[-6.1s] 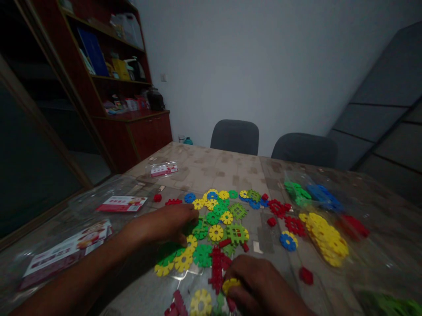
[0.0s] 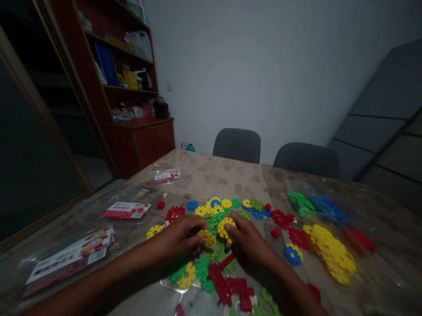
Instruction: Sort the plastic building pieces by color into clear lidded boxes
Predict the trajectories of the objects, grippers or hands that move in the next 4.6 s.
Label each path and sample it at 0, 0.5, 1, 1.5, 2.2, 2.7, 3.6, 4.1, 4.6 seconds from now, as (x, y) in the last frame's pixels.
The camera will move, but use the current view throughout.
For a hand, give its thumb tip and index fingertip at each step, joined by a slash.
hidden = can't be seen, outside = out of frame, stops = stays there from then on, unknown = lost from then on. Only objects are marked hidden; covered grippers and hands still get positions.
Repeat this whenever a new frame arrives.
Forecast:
yellow snowflake disc: (227, 228) (220, 233) (328, 218) hidden hidden hidden hidden hidden hidden
yellow snowflake disc: (226, 229) (219, 235) (328, 219) hidden hidden hidden hidden hidden hidden
yellow snowflake disc: (226, 228) (219, 233) (328, 218) hidden hidden hidden hidden hidden hidden
yellow snowflake disc: (206, 238) (213, 237) (327, 220) hidden hidden hidden hidden hidden hidden
yellow snowflake disc: (154, 232) (154, 232) (154, 232) (155, 233) (155, 234) (165, 244) (175, 242) (192, 227) (191, 234)
red square grid piece: (175, 214) (175, 214) (175, 214) (175, 214) (175, 214) (190, 217) stops
left hand: (205, 241)/(203, 241) (210, 239)/(208, 229) (205, 234)/(212, 221) (188, 233)/(197, 225) (160, 229)/(169, 220) (172, 229)/(182, 224) (170, 244)/(179, 238) (188, 229)/(192, 231) (187, 236)/(191, 236)
right hand: (222, 224)/(225, 230) (217, 239)/(212, 232) (325, 218)/(320, 218) (315, 249)/(296, 235) (247, 258)/(234, 250) (245, 257)/(233, 249) (215, 215)/(209, 210) (219, 205)/(218, 197) (208, 210)/(209, 204)

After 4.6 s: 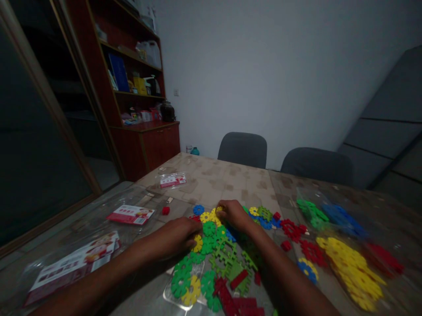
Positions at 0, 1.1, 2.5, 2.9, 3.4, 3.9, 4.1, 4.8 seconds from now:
yellow snowflake disc: (196, 243) (202, 237) (349, 248) hidden hidden hidden hidden hidden
bunch of yellow snowflake discs: (216, 215) (220, 229) (344, 247) (336, 248) stops
light green square grid piece: (254, 256) (254, 256) (254, 256) (254, 256) (254, 256) (248, 255) (251, 251) (227, 257)
left hand: (192, 245)/(196, 245) (199, 239)/(203, 236) (209, 257)/(213, 256) (207, 255)/(210, 254) (201, 258)/(209, 252) (174, 285)/(193, 262) (176, 283)/(188, 266) unknown
right hand: (214, 217)/(214, 210) (223, 230)/(226, 233) (351, 253)/(348, 254) (356, 261)/(347, 261) (266, 293)/(251, 285) (252, 269)/(248, 252) (251, 263)/(249, 242) (232, 275)/(229, 248)

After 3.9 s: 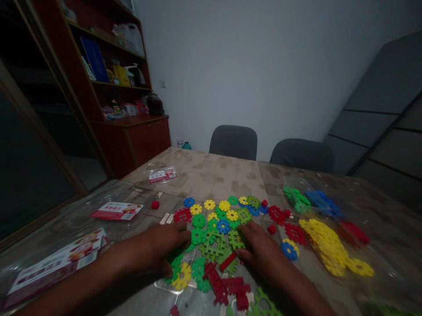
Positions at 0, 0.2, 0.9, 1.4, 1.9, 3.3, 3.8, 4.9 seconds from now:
light green square grid piece: (237, 240) (239, 236) (216, 243) (249, 256) (248, 254) (226, 245) (232, 248) (228, 249)
right hand: (240, 252)/(237, 238) (239, 247)/(238, 229) (221, 259)/(219, 235) (258, 277)/(249, 252) (257, 275)/(248, 256) (232, 262)/(224, 238) (237, 265)/(228, 242) (232, 269)/(225, 227)

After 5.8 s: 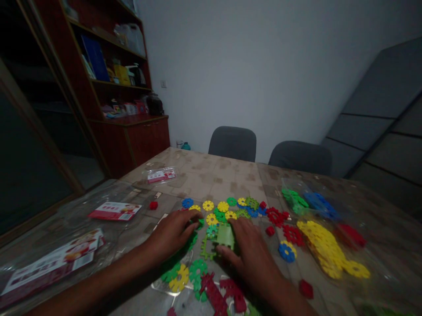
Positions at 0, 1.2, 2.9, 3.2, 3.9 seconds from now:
light green square grid piece: (225, 238) (323, 276) hidden hidden outside
light green square frame piece: (222, 241) (319, 276) hidden hidden outside
light green square grid piece: (210, 249) (210, 249) (210, 249) (210, 249) (250, 259)
left hand: (197, 226)/(203, 224) (198, 228)/(200, 228) (199, 232)/(201, 233) (200, 241)/(204, 243) (202, 253)/(209, 255)
right hand: (221, 249)/(224, 227) (316, 290)/(307, 265) unknown

